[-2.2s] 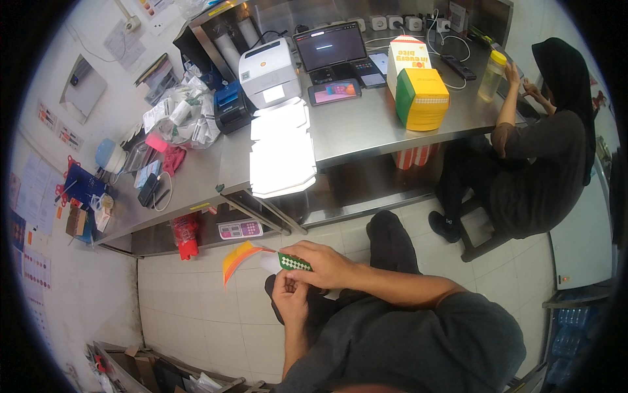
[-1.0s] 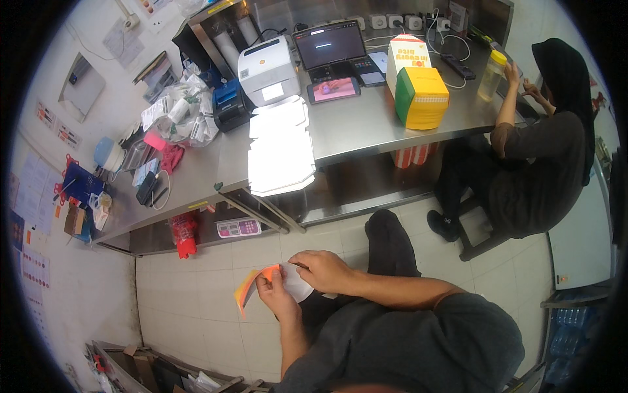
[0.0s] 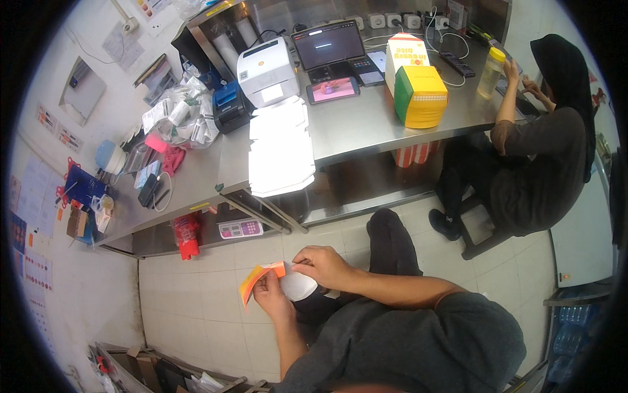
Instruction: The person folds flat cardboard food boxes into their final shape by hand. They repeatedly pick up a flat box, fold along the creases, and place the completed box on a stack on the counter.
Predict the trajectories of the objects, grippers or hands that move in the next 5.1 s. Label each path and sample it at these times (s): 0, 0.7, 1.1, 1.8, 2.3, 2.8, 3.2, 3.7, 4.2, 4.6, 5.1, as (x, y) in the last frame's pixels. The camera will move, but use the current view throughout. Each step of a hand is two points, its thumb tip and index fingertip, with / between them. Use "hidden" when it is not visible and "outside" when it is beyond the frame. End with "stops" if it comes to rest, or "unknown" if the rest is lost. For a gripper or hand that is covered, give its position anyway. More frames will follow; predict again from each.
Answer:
printed cardboard food box: (278, 276) (281, 286) (268, 277) (280, 261) (293, 281) (303, 293) (301, 288) (299, 283) (298, 285) (295, 284) (298, 277)
left hand: (270, 272)/(264, 265) (283, 275)/(279, 262) (279, 270)/(277, 262) (300, 267)/(294, 264) (292, 270)/(295, 273) (304, 272)/(301, 269) (309, 272)/(303, 268) (301, 272)/(303, 274) (294, 273)/(297, 270) (291, 278)/(287, 268) (304, 272)/(294, 263)
right hand: (295, 269)/(297, 264) (295, 261)/(289, 255) (295, 271)/(285, 256) (299, 255)/(296, 251) (303, 267)/(305, 266) (303, 266)/(303, 264) (305, 263)/(306, 262) (307, 263)/(309, 263) (304, 272)/(304, 273) (300, 277)/(301, 274) (304, 273)/(295, 256)

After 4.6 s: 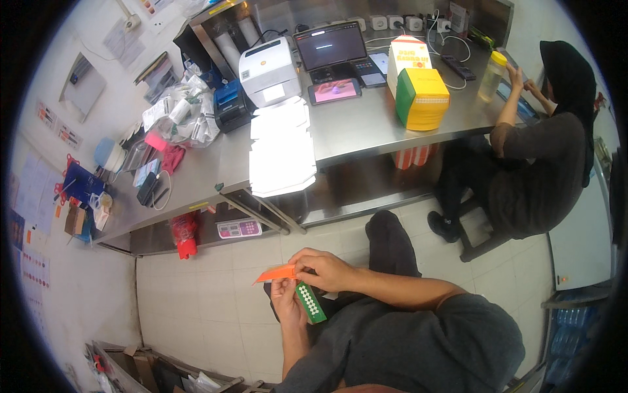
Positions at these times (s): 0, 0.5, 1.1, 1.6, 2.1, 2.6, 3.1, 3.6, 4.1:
left hand: (291, 279)/(287, 269) (304, 273)/(294, 264) (271, 271)/(276, 262) (282, 268)/(278, 263) (286, 268)/(279, 263) (288, 267)/(281, 258) (283, 267)/(284, 258) (283, 266)/(283, 257) (279, 273)/(275, 268)
right hand: (300, 277)/(301, 275) (304, 274)/(295, 257) (300, 271)/(292, 263) (294, 264)/(290, 258) (296, 266)/(291, 259) (294, 268)/(287, 261) (295, 266)/(290, 262) (295, 264)/(290, 260) (293, 271)/(290, 265)

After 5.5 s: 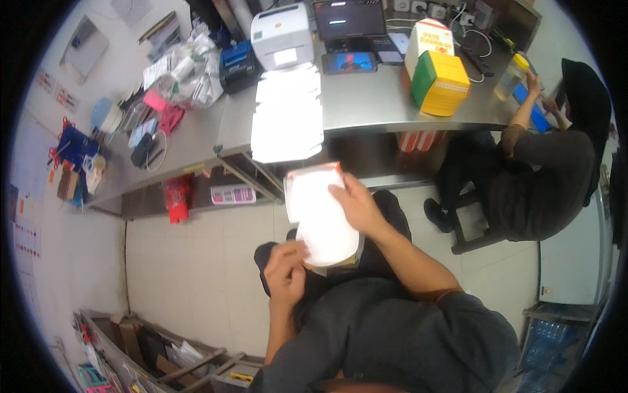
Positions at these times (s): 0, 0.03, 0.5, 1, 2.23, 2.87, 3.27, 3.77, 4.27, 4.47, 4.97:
printed cardboard food box: (320, 216) (321, 214) (298, 251) (308, 254) (276, 192) (279, 176) (302, 211) (341, 145) (437, 53) (436, 56) (433, 59)
left hand: (294, 260)/(299, 253) (288, 257)/(292, 246) (249, 226)/(271, 214) (274, 223)/(284, 220) (300, 207)/(288, 183) (298, 220)/(266, 184) (280, 206)/(270, 195) (309, 204)/(305, 185) (310, 202)/(309, 185) (305, 204)/(305, 189) (304, 200)/(306, 190)
right hand: (327, 188)/(324, 184) (330, 187)/(325, 183) (308, 207)/(290, 212) (299, 212)/(300, 223) (285, 185)/(275, 173) (302, 178)/(289, 159) (316, 167)/(294, 175) (355, 140)/(354, 128) (446, 43)/(450, 53) (444, 46)/(453, 55) (444, 56)/(447, 55)

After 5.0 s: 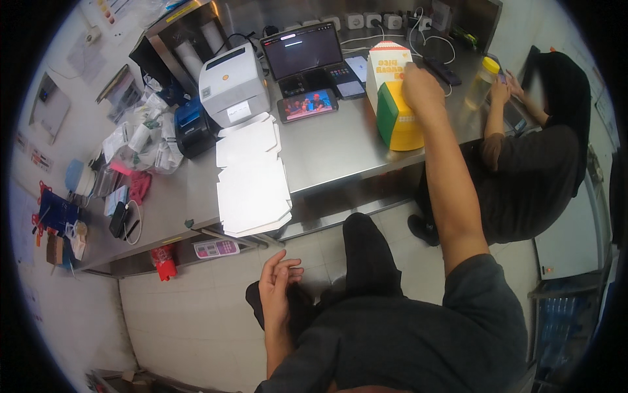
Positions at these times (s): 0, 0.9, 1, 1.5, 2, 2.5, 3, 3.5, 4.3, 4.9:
printed cardboard food box: (252, 174) (252, 174) (252, 174) (251, 173) (252, 171) (217, 176) (221, 192) (231, 220) (208, 280) (215, 262)
left hand: (284, 266)/(284, 252) (285, 260)/(286, 247) (284, 259)/(285, 246) (268, 229)/(256, 208) (251, 220)/(248, 209) (223, 220)/(224, 223) (221, 249)/(218, 243) (289, 277)/(282, 265) (265, 275)/(263, 269) (268, 278)/(263, 269)
right hand: (408, 78)/(410, 75) (371, 71)/(385, 73) (374, 63)/(386, 65) (321, 152)/(327, 157) (331, 143)/(330, 153) (331, 143)/(331, 153) (317, 170)/(315, 170) (281, 247)/(273, 246) (276, 277)/(275, 270) (276, 277)/(273, 273)

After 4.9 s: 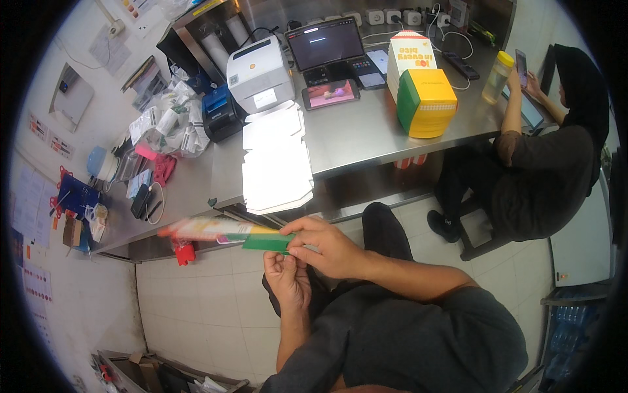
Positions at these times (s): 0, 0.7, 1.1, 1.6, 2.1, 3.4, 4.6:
printed cardboard food box: (235, 235) (231, 244) (235, 241) (249, 238) (245, 239) (257, 272) (273, 273)
left hand: (286, 255)/(282, 246) (282, 259)/(276, 251) (283, 258)/(278, 252) (290, 255)/(274, 244) (296, 262)/(284, 246) (282, 254)/(275, 242) (292, 277)/(283, 265)
right hand: (294, 252)/(291, 249) (291, 258)/(290, 250) (293, 259)/(291, 250) (299, 259)/(290, 242) (289, 261)/(272, 239) (287, 245)/(285, 246) (308, 217)/(303, 218)

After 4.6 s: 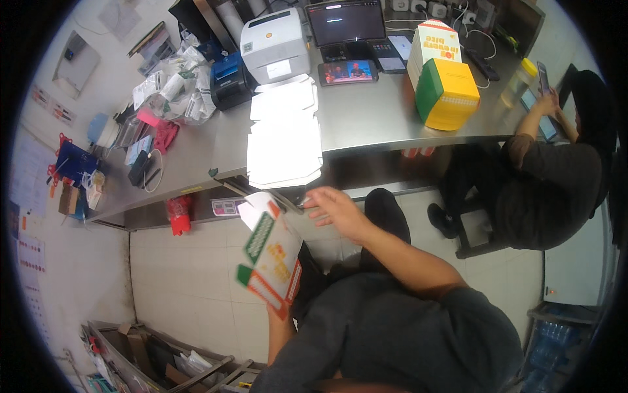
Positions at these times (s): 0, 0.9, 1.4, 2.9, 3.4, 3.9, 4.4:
printed cardboard food box: (271, 252) (273, 213) (240, 246) (280, 240) (274, 239) (295, 238) (276, 225)
left hand: (290, 257)/(282, 243) (247, 229)/(254, 219) (274, 224)/(270, 217) (287, 239)/(278, 227) (309, 267)/(309, 259) (317, 274)/(312, 263) (309, 251)/(302, 246)
right hand: (313, 196)/(306, 197) (287, 235)/(276, 228) (288, 231)/(282, 214) (288, 234)/(285, 217) (312, 227)/(308, 219) (324, 239)/(324, 239) (309, 229)/(307, 229)

